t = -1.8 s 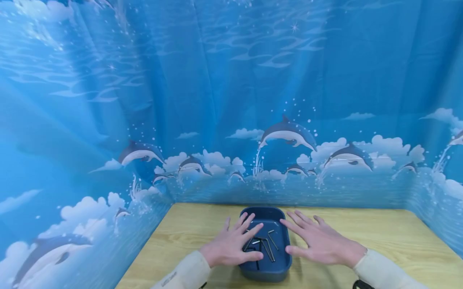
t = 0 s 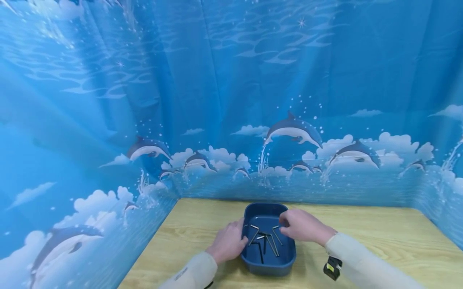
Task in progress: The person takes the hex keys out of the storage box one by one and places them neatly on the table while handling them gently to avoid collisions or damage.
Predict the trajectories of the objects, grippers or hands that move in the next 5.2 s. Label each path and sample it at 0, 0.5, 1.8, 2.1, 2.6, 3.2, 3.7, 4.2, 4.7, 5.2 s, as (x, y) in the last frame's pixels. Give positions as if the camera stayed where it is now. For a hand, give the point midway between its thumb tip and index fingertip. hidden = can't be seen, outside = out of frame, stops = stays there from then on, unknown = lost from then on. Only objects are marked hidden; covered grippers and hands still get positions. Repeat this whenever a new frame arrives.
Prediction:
long silver hex key: (274, 242) (274, 242) (272, 242) (272, 242) (276, 240) (282, 232) (296, 228) (306, 232) (308, 242) (306, 243)
right hand: (279, 230) (271, 229) (268, 233) (268, 232) (268, 227) (275, 220) (293, 215) (304, 223) (306, 229) (305, 231)

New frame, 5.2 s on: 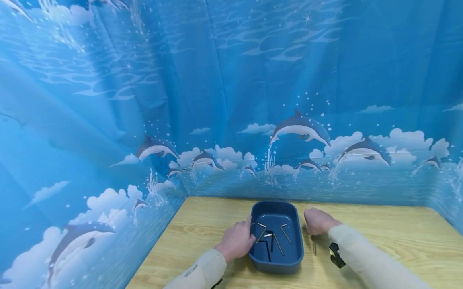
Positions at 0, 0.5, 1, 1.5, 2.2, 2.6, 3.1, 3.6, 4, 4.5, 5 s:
right hand: (312, 230) (308, 230) (308, 230) (308, 230) (302, 218) (293, 213) (279, 215) (277, 220) (278, 222) stops

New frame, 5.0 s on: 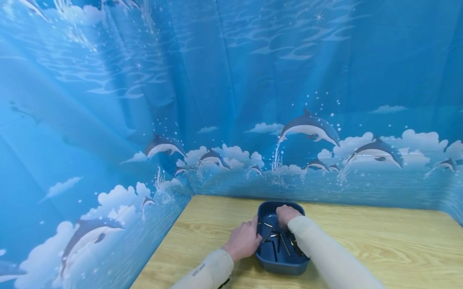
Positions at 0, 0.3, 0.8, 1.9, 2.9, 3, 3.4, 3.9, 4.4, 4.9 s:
short silver hex key: (289, 234) (290, 233) (291, 233) (307, 229) (328, 240) (329, 241) stops
right hand: (282, 225) (282, 224) (279, 221) (302, 218) (328, 232) stops

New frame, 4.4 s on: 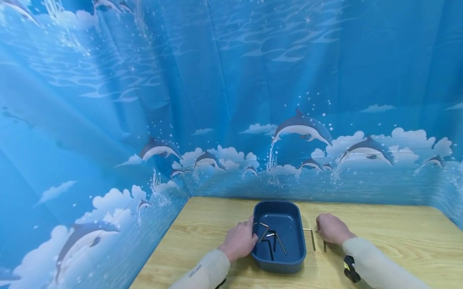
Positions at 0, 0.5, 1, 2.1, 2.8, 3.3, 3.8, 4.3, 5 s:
right hand: (322, 231) (320, 230) (318, 230) (312, 222) (283, 215) (275, 221) (269, 224) stops

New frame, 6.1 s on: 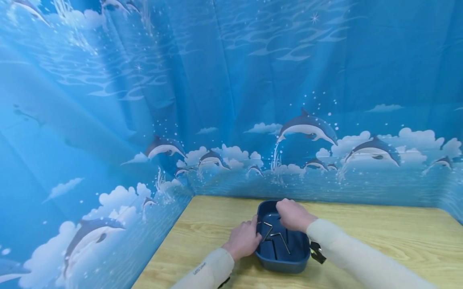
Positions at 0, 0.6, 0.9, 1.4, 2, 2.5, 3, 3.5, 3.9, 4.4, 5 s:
black hex key: (287, 234) (305, 225) (319, 225) (336, 235) (338, 241) (339, 243) (338, 244) (336, 242) (336, 242) (332, 234) (332, 234)
right hand: (282, 219) (303, 208) (320, 211) (335, 221) (338, 228) (334, 229) (332, 228) (331, 228) (332, 229) (327, 226) (300, 217)

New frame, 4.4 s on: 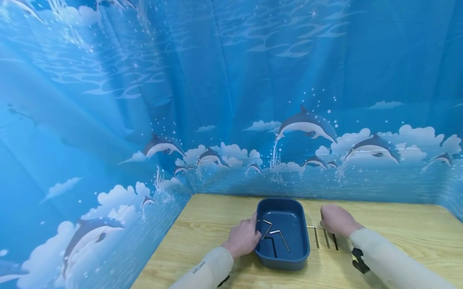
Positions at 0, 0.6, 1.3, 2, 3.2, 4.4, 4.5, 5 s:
right hand: (326, 224) (299, 215) (281, 221) (277, 224) (274, 229) (274, 227) (275, 226) (278, 224)

